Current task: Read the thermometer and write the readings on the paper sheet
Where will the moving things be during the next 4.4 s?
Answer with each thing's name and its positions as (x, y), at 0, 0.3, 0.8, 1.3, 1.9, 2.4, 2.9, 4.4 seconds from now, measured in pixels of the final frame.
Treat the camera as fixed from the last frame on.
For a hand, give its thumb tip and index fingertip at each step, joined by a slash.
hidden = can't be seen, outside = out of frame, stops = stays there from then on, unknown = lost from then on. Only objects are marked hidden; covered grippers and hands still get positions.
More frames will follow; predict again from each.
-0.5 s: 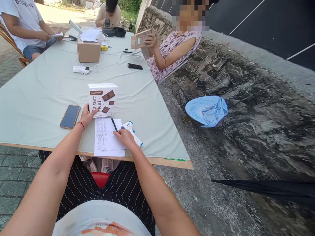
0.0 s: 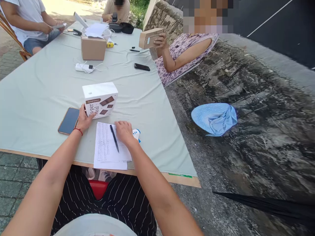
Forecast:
white Super Meal box: (100, 100) (99, 98) (94, 97) (98, 98) (104, 80) (110, 85) hidden (108, 82)
white and blue infrared thermometer: (136, 136) (134, 134) (135, 146) (134, 129) (133, 130) (139, 137) (120, 104) (118, 104)
white paper record sheets: (111, 146) (111, 146) (111, 146) (112, 139) (113, 127) (110, 111) stops
left hand: (96, 113)/(90, 105) (96, 113)/(89, 104) (93, 110)/(85, 102) (95, 112)/(84, 101) (100, 97)/(92, 87) (103, 98)/(97, 88) unknown
right hand: (119, 128)/(115, 126) (120, 124)/(116, 124) (128, 127)/(131, 120) (118, 125)/(118, 119) (119, 114)/(118, 115) (134, 131)/(141, 126) (121, 104)/(115, 106) (114, 108)/(114, 113)

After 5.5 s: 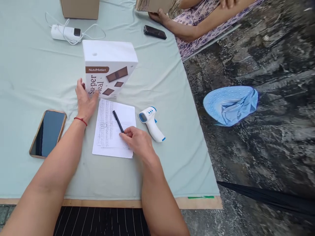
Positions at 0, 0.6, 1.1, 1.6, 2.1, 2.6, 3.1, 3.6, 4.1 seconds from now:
black pen: (119, 125) (144, 146) (146, 148) (137, 142) (150, 151) (146, 144) (144, 147) stops
left hand: (99, 90)/(81, 76) (110, 132)/(94, 102) (109, 147)/(109, 117) (103, 157)/(111, 123) (105, 156)/(110, 124) (110, 138)/(110, 124) stops
right hand: (121, 134)/(125, 136) (119, 140)/(121, 139) (123, 137)/(122, 135) (132, 130)/(134, 121) (135, 135)/(130, 127) (121, 141)/(121, 140) (120, 142)/(120, 144) stops

